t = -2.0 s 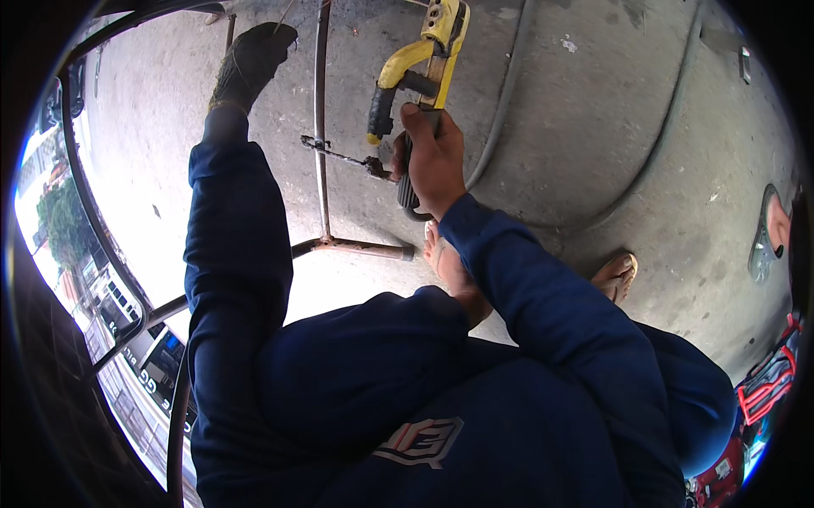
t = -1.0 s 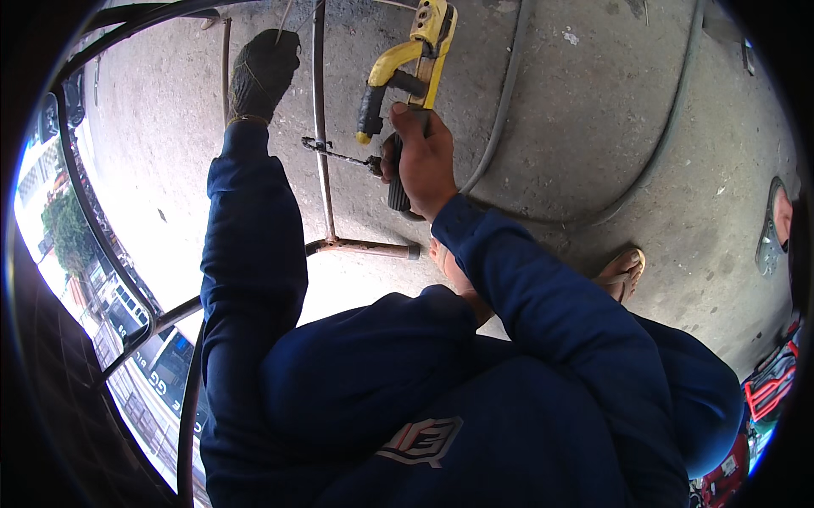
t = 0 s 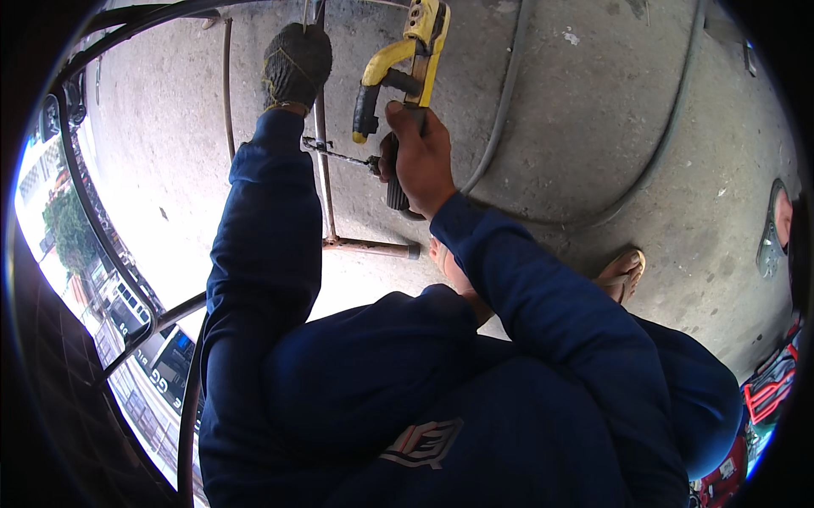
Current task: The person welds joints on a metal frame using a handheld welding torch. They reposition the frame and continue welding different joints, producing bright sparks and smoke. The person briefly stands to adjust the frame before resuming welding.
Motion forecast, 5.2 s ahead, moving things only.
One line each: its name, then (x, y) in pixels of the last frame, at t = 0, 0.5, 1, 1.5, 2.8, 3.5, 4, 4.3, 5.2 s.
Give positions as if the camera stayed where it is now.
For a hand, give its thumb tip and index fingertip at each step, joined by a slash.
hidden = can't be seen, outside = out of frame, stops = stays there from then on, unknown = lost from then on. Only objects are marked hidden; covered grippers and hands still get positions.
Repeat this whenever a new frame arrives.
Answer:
yellow and black welding electrode holder: (415, 76) (398, 76) (436, 68) (416, 72) (409, 75) (405, 74) (404, 75) (406, 79) (412, 78)
thin spare welding rods: (305, 20) (302, 21) (287, 21) (296, 20) (299, 16) (282, 23) (285, 19) stops
left hand: (315, 36)/(310, 41) (317, 34)/(311, 40) (303, 41)/(303, 54) (305, 25)/(299, 41) (307, 22)/(302, 36) (311, 38)/(317, 31) (310, 39)/(304, 40) (305, 25)/(299, 39) (298, 22)/(295, 38)
right hand: (388, 106)/(391, 125) (371, 119)/(382, 127) (413, 87)/(406, 110) (382, 99)/(383, 119) (374, 99)/(379, 120) (368, 101)/(378, 121) (366, 104)/(373, 121) (370, 109)/(374, 127) (376, 104)/(378, 123)

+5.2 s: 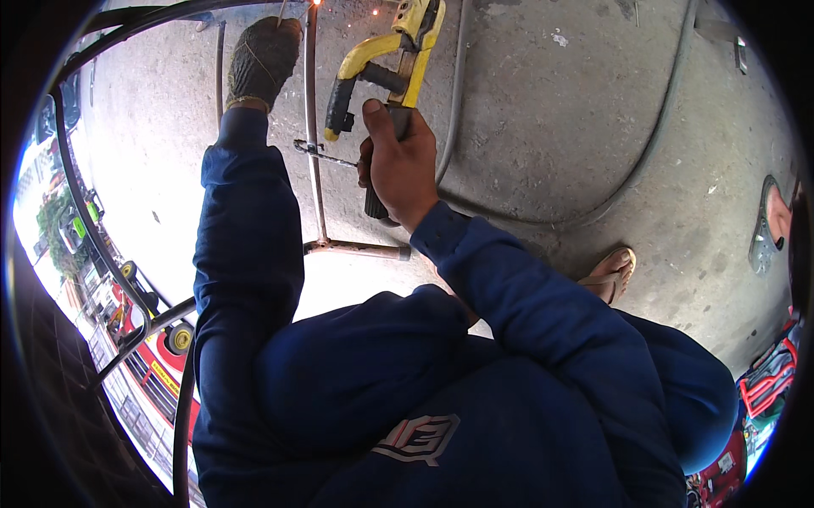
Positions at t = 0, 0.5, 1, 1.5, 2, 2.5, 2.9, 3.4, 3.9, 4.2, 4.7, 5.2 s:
yellow and black welding electrode holder: (403, 79) (403, 78) (396, 76) (392, 75) (396, 74) (388, 79) (387, 90) (380, 82) (389, 86) (391, 87) (410, 90) (445, 89)
thin spare welding rods: (280, 17) (304, 24) (295, 26) (293, 27) (291, 27) (289, 28) (284, 35) (285, 33) (280, 34) (285, 34) (270, 48) (284, 84)
left hand: (292, 23)/(288, 39) (315, 29)/(310, 46) (316, 32)/(311, 47) unknown
right hand: (367, 104)/(369, 123) (367, 106)/(371, 126) (364, 104)/(364, 124) (361, 101)/(362, 126) (363, 100)/(365, 122) (357, 108)/(359, 127) (353, 118)/(357, 135) (348, 112)/(352, 129) (356, 114)/(362, 129) (357, 114)/(363, 131) (381, 120)/(381, 139) (410, 124)/(412, 132)

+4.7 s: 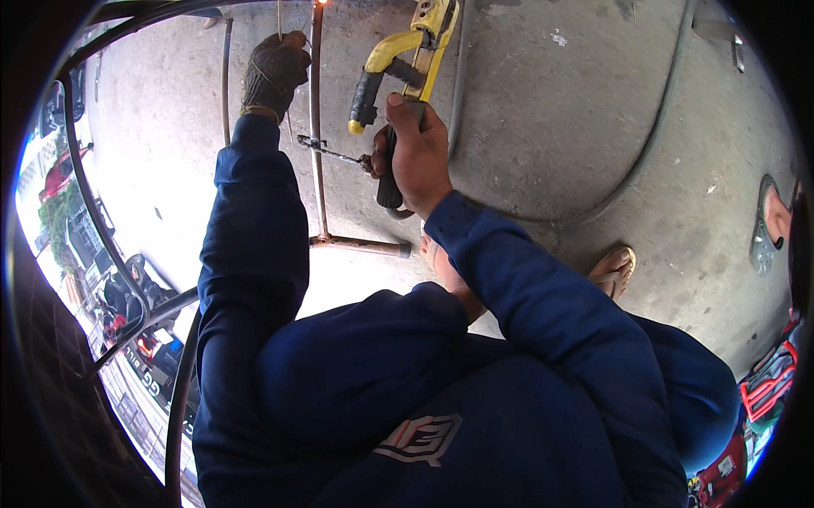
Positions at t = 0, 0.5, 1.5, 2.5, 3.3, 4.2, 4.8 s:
yellow and black welding electrode holder: (416, 74) (449, 74) (701, 68) hidden hidden hidden hidden
thin spare welding rods: (280, 33) (292, 66) (308, 106) (364, 9) hidden hidden hidden
left hand: (301, 40)/(307, 49) (312, 75)/(319, 78) (329, 108)/(333, 110) (367, 27)/(352, 38) unknown
right hand: (387, 100)/(385, 120) (415, 104)/(415, 115) (714, 130)/(696, 82) unknown

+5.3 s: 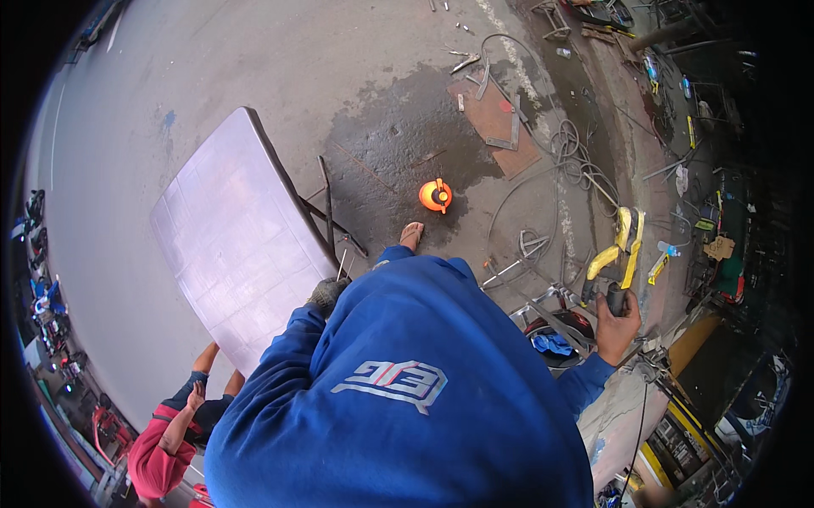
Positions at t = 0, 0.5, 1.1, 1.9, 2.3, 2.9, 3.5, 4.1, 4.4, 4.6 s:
yellow and black welding electrode holder: (619, 264) (631, 65) outside (247, 71) (242, 83) (245, 177) (265, 199) (251, 196) (258, 189) (257, 191)
thin spare welding rods: (342, 267) (303, 142) (338, 51) outside (326, 12) (296, 140) (297, 179) (296, 188) stops
left hand: (347, 281)/(348, 282) (313, 149)/(316, 152) outside outside (311, 11)/(313, 16) (287, 137)/(285, 139) (307, 209)/(305, 207) (307, 209)/(306, 207) (309, 207)/(310, 206) (311, 206)/(312, 204)
right hand: (600, 295)/(617, 289) (618, 87)/(640, 81) outside (266, 62)/(268, 59) (254, 68)/(255, 67) (246, 162)/(247, 168) (263, 188)/(266, 190) (252, 181)/(257, 184) (259, 173)/(262, 178) (259, 173)/(261, 177)

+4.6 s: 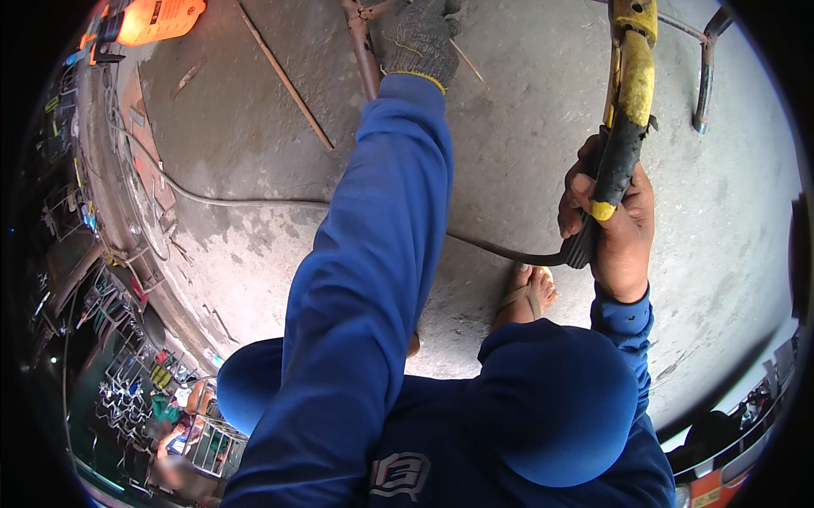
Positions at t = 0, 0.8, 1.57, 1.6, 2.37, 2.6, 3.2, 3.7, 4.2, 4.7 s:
yellow and black welding electrode holder: (623, 108) (515, 124) (466, 82) (465, 81) (472, 77) (467, 75) (468, 77) (460, 78) (455, 78) hidden
thin spare welding rods: (462, 55) (419, 3) hidden hidden (426, 12) (419, 6) (418, 6) outside outside (402, 20)
left hand: outside (444, 5)/(445, 8) (449, 14)/(452, 16) (450, 16)/(453, 17) (451, 21)/(457, 21) (450, 26)/(456, 24) (450, 29)/(458, 25) (449, 34)/(458, 29) (437, 19)/(447, 14) (418, 5)/outside
right hand: (578, 177)/(580, 152) (505, 203)/(528, 171) (472, 144)/(506, 128) (470, 142)/(505, 127) (471, 139)/(503, 130) (474, 136)/(509, 131) (469, 142)/(509, 133) (465, 141)/(506, 127) (466, 145)/(501, 133) unknown

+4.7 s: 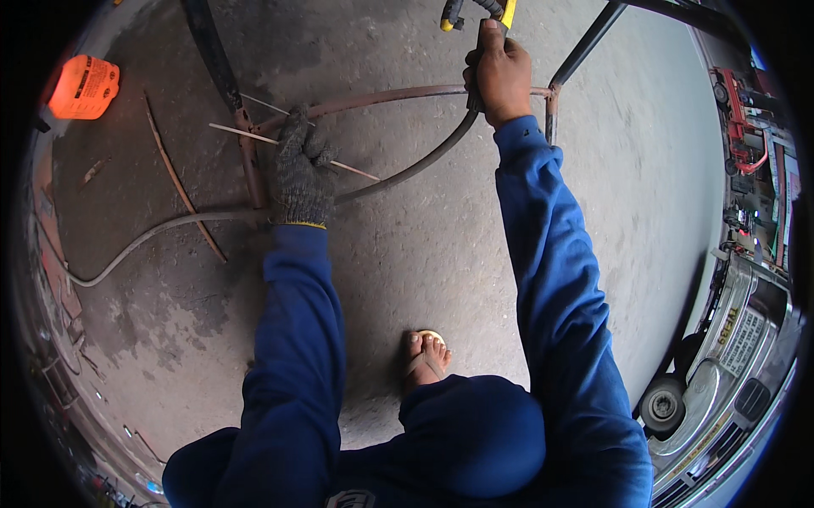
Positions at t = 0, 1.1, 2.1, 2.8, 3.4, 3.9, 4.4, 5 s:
yellow and black welding electrode holder: (491, 19) (473, 10) (473, 9) (479, 12) (476, 100) (348, 188) (342, 179) (346, 180)
thin spare welding rods: (287, 135) (281, 138) (280, 137) (282, 138) (292, 147) (278, 153) stops
left hand: (302, 119)/(304, 110) (305, 123)/(306, 111) (305, 123)/(305, 112) (304, 124)/(305, 111) (302, 131)/(305, 121) (310, 132)/(315, 138) stops
right hand: (488, 25)/(477, 52) (471, 12)/(461, 38) (471, 12)/(458, 38) (479, 16)/(461, 40) (483, 131)/(460, 144) (362, 245)/(393, 234) (353, 230)/(388, 225) (361, 228)/(391, 224)

